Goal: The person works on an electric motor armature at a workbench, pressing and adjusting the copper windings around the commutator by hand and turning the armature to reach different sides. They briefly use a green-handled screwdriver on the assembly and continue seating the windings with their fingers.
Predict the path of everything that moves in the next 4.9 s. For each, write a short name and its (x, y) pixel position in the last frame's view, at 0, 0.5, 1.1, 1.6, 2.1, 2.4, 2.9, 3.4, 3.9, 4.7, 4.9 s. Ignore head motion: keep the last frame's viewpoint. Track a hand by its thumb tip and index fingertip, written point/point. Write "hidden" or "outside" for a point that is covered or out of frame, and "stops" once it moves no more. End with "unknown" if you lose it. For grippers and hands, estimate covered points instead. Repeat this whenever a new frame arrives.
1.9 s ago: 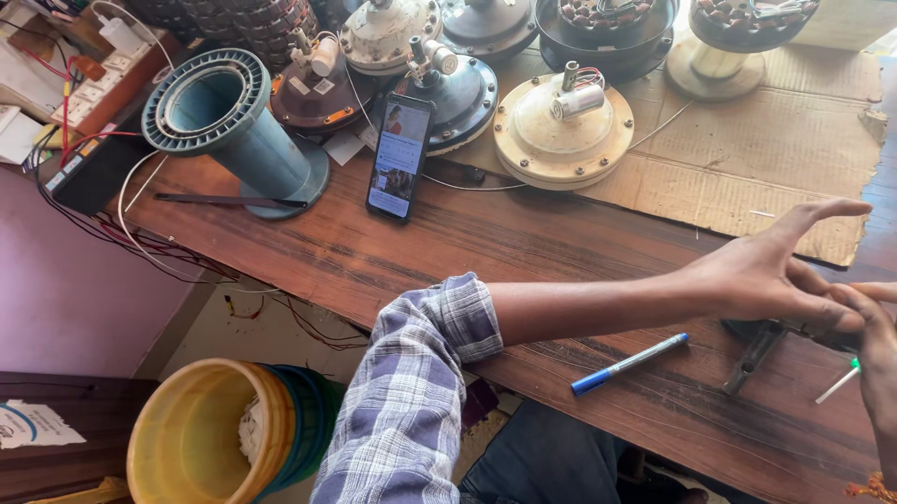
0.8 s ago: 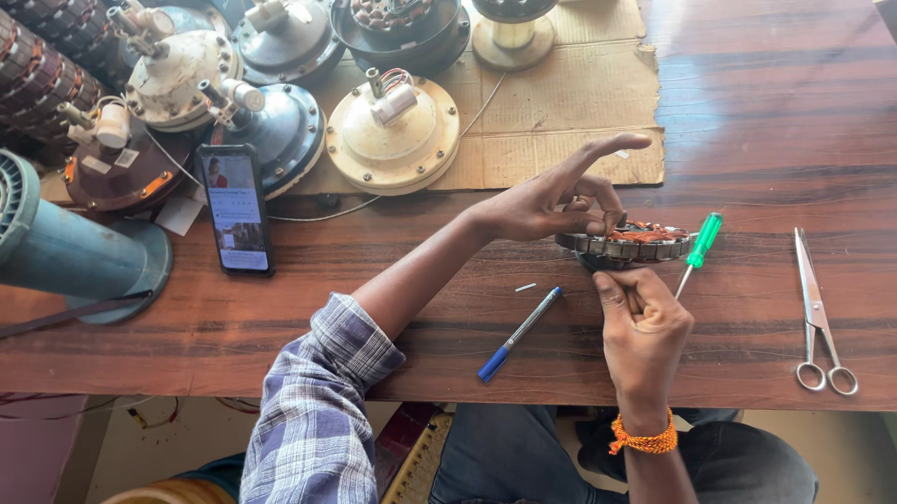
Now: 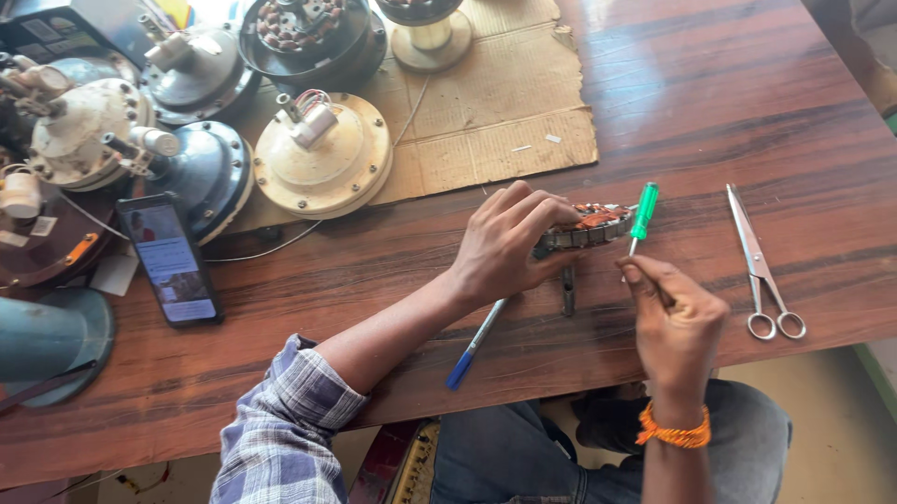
copper-wound motor armature: (582, 228) (556, 227) (559, 221) (555, 219) (570, 219) (575, 221) (557, 223) (544, 220) (554, 227) stops
left hand: (581, 256)/(579, 218) (563, 254)/(556, 217) (573, 208)/(544, 137) (541, 218)/(552, 126) (554, 235)/(570, 167) (574, 252)/(574, 208) (550, 254)/(551, 218) (562, 228)/(529, 142) (568, 214)/(540, 120) (537, 217)/(536, 100) (532, 227)/(539, 125)
right hand: (630, 265)/(631, 255) (565, 214)/(574, 210) (565, 180)/(571, 178) (551, 236)/(560, 240) (561, 255)/(562, 261) (592, 251)/(591, 246) (582, 228)/(592, 224) (560, 200)/(568, 193) (562, 196)/(580, 193) (544, 229)/(560, 231) (546, 256)/(556, 268)

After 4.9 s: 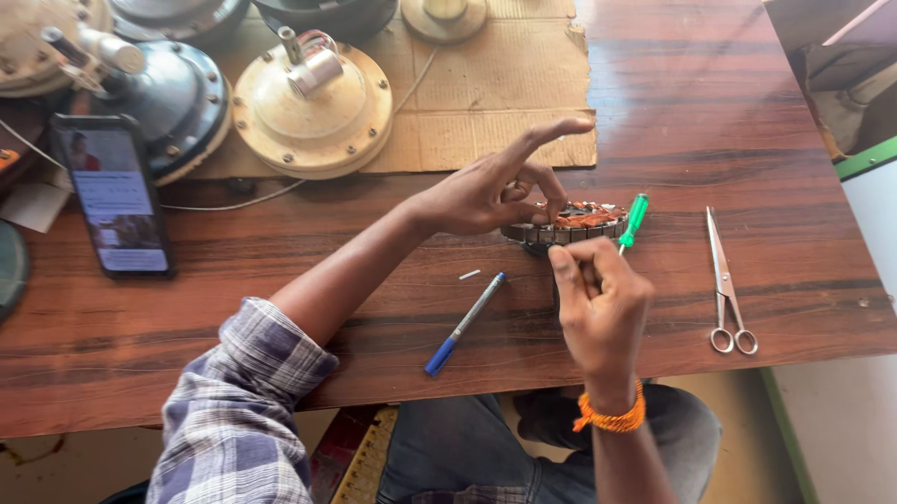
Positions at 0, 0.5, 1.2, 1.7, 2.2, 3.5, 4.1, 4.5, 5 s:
copper-wound motor armature: (563, 224) (584, 226) (563, 225) (571, 229) (581, 244) (591, 282) (587, 259) (579, 261) (576, 262)
left hand: (545, 220)/(576, 120) (577, 263)/(600, 197) (562, 257)/(567, 214) (581, 216)/(565, 113) (554, 236)/(583, 132) (559, 314)/(588, 256) (548, 282)/(592, 230) (550, 299)/(596, 216) (566, 300)/(589, 199)
right hand: (558, 250)/(564, 263) (597, 280)/(593, 283) (586, 199)/(593, 197) (583, 198)/(596, 197) (562, 278)/(568, 295) (603, 341)/(601, 356) (581, 318)/(578, 321) (570, 315)/(569, 314) (570, 312)/(568, 313)

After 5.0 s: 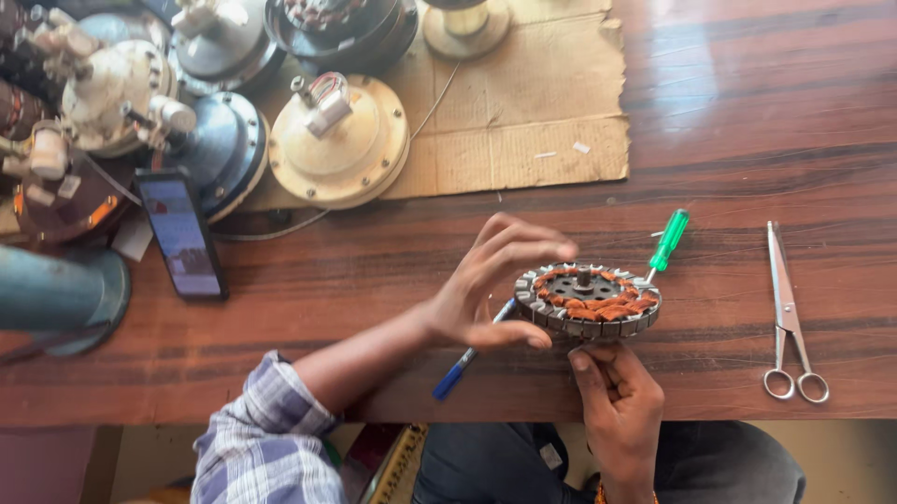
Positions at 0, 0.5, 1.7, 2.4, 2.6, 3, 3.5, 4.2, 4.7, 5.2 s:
copper-wound motor armature: (587, 300) (564, 309) (541, 329) (543, 342) (565, 342) (560, 335) (553, 326) (543, 334) (549, 337) (554, 334)
left hand: (543, 356)/(563, 253) (550, 343)/(549, 307) (525, 322)/(548, 212) (524, 392)/(571, 311) (568, 382)/(573, 328) (554, 376)/(553, 337) (561, 325)/(551, 198) (514, 338)/(563, 232) (532, 335)/(564, 318) (553, 371)/(553, 328)
right hand: (577, 355)/(577, 354) (596, 368)/(593, 362) (540, 348)/(553, 348) (591, 358)/(596, 366) (628, 360)/(638, 362) (608, 334)/(596, 322) (556, 299)/(567, 293) (524, 370)/(530, 373) (538, 377)/(539, 387) (622, 378)/(633, 374)

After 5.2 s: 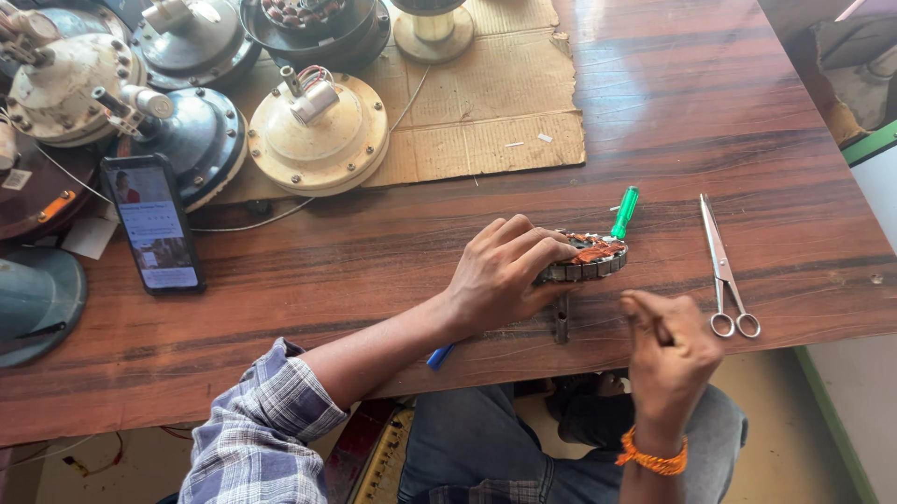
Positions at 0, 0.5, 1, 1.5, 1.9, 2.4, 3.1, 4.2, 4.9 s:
copper-wound motor armature: (572, 258) (563, 259) (554, 255) (562, 257) (572, 261) stops
left hand: (572, 292)/(572, 250) (566, 290)/(566, 253) (563, 244)/(554, 153) (540, 258)/(568, 206) (554, 279)/(575, 234) (578, 293)/(574, 256) (572, 286)/(565, 258) (548, 264)/(558, 216) (566, 292)/(561, 259)
right hand: (627, 294)/(635, 290) (577, 231)/(584, 226) (562, 224)/(570, 216) (540, 290)/(550, 291) (551, 291)/(557, 297) (614, 296)/(619, 293) (585, 240)/(587, 232) (570, 303)/(574, 308) (628, 267)/(640, 263)

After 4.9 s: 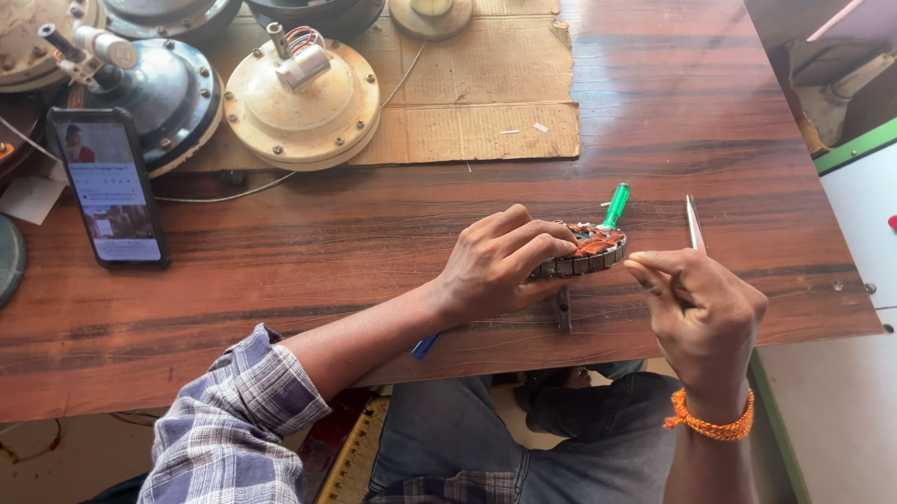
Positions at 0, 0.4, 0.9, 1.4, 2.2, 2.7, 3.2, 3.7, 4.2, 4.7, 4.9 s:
copper-wound motor armature: (572, 251) (563, 247) (559, 247) (563, 248) (565, 254) (558, 250) (568, 246) (569, 247) (570, 249) (557, 244) (549, 239)
left hand: (566, 282)/(566, 249) (565, 277)/(561, 248) (564, 240)/(554, 178) (538, 252)/(555, 221) (571, 285)/(575, 250) (568, 245)/(553, 188) (546, 252)/(559, 209) (560, 261)/(569, 231) (569, 283)/(576, 243) (556, 272)/(565, 236) (566, 253)/(546, 167)
right hand: (632, 260)/(644, 256) (584, 219)/(591, 213) (572, 228)/(580, 223) (561, 291)/(566, 297) (607, 249)/(610, 238) (572, 221)/(579, 214) (570, 285)/(579, 295) (574, 295)/(578, 301) (624, 286)/(635, 287) (581, 217)/(590, 216) (569, 210)/(580, 204)

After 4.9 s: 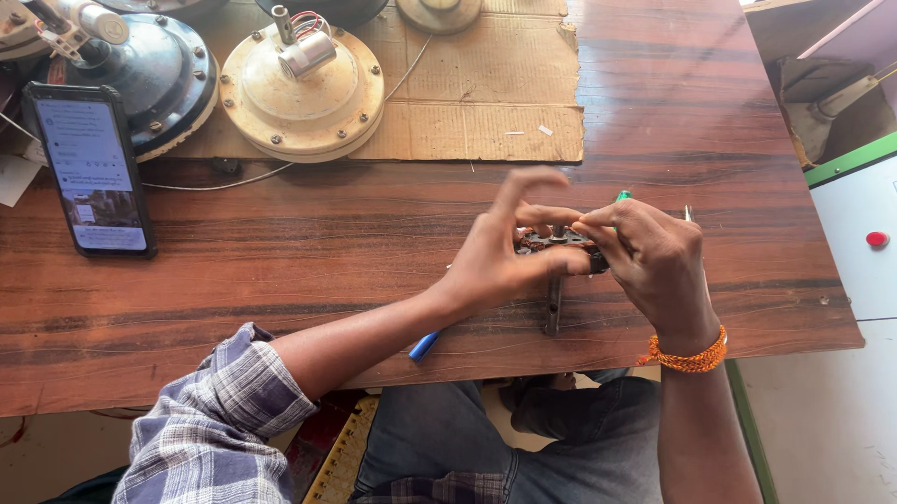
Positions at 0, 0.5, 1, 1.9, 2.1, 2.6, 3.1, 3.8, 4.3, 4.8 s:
left hand: (578, 266)/(561, 178) (564, 246)/(576, 155) (542, 251)/(569, 189) (593, 287)/(588, 249) (589, 288)/(585, 248) (564, 245)/(571, 166) (562, 266)/(586, 214) (587, 287)/(583, 262) (581, 258)/(548, 188) (555, 259)/(572, 187)
right hand: (581, 222)/(593, 216) (567, 261)/(579, 260) (553, 287)/(557, 294) (608, 255)/(618, 255) (599, 230)/(606, 229) (570, 248)/(579, 241) (561, 309)/(564, 316) (630, 255)/(636, 241) (592, 226)/(589, 216) (567, 288)/(574, 289)

